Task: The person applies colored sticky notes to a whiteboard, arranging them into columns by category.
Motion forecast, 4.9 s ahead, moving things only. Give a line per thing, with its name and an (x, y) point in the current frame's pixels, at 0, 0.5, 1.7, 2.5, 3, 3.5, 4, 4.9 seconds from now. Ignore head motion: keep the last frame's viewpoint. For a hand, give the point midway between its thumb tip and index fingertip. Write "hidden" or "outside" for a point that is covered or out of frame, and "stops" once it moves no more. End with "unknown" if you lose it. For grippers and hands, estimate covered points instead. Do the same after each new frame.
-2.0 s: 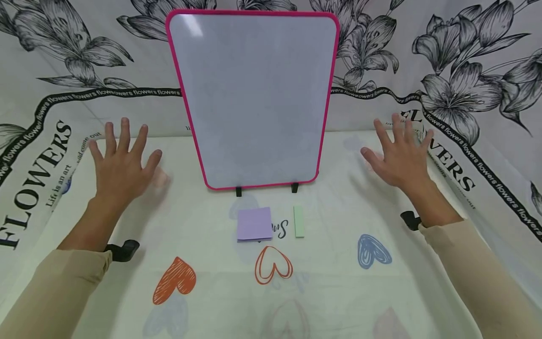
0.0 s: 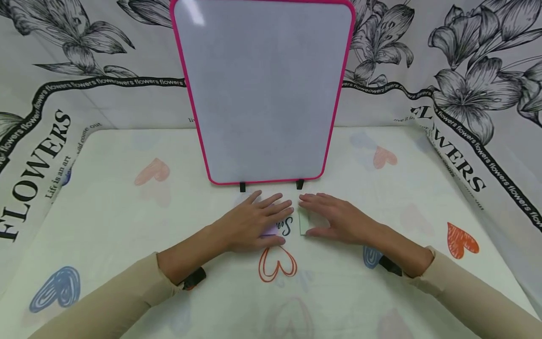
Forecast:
narrow light green sticky note: (303, 220) (303, 220) (305, 219) (303, 217) (303, 217) (303, 218) (304, 216) (305, 208)
right hand: (299, 220) (302, 230) (302, 228) (303, 227) (305, 227) (304, 227) (303, 221) (305, 206)

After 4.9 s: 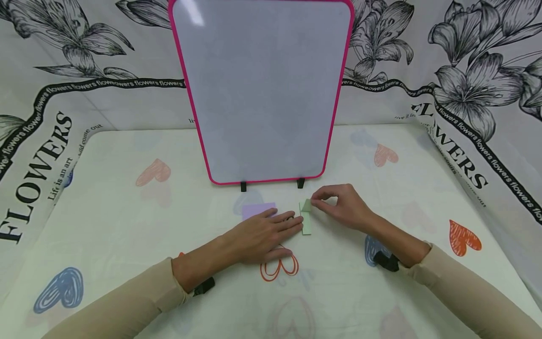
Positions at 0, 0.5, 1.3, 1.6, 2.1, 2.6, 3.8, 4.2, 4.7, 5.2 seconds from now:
narrow light green sticky note: (306, 207) (306, 203) (305, 197) (304, 195) (305, 194) (306, 191) (311, 161) (311, 136) (318, 98) (316, 82)
right hand: (306, 205) (305, 198) (304, 192) (303, 190) (304, 187) (305, 183) (313, 157) (314, 136) (321, 107) (314, 95)

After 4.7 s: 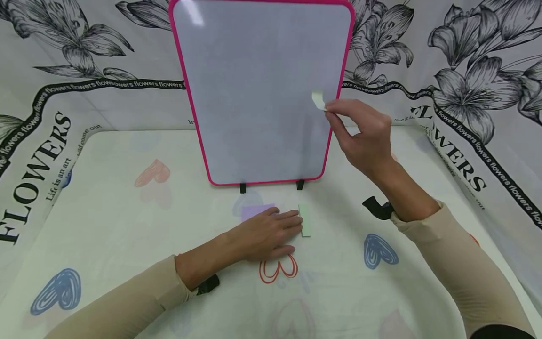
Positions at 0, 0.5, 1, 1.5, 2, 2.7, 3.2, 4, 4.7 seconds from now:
narrow light green sticky note: (318, 101) (316, 85) (306, 86) (307, 85) (308, 85) (306, 87) stops
left hand: (292, 239) (287, 189) (277, 95) (291, 87) stops
right hand: (322, 110) (314, 97) (304, 99) (303, 97) (306, 98) (303, 99) (301, 99) (303, 85) (304, 95)

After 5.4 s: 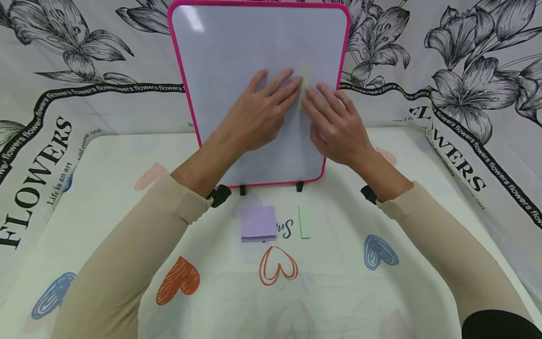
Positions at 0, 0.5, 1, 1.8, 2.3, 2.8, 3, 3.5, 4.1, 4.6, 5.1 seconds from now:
left hand: (288, 98) (281, 140) (283, 199) (288, 234) stops
right hand: (302, 110) (303, 153) (299, 203) (300, 231) (302, 231) (303, 230) (304, 230) (303, 230) (306, 223) stops

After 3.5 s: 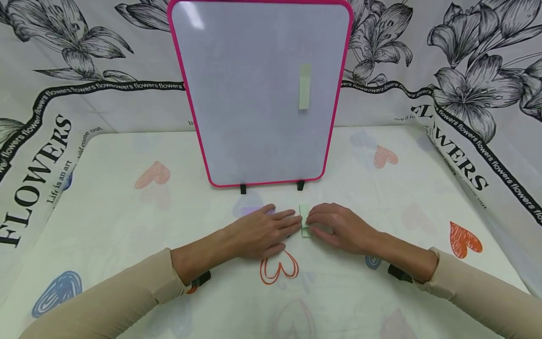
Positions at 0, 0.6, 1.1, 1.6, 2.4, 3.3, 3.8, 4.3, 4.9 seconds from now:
narrow light green sticky note: (304, 219) (306, 218) (305, 218) (306, 218) (307, 215) (306, 209) (306, 203) (305, 197) (305, 170)
right hand: (304, 229) (307, 222) (307, 224) (308, 224) (307, 218) (305, 204) (305, 195) (305, 189) (306, 169)

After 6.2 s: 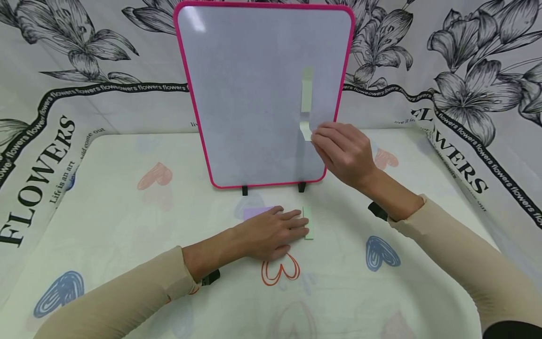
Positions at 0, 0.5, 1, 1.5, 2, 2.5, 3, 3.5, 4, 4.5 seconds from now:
left hand: (293, 239) (295, 239) (291, 203) (290, 139) (291, 139) (290, 135) (290, 136) stops

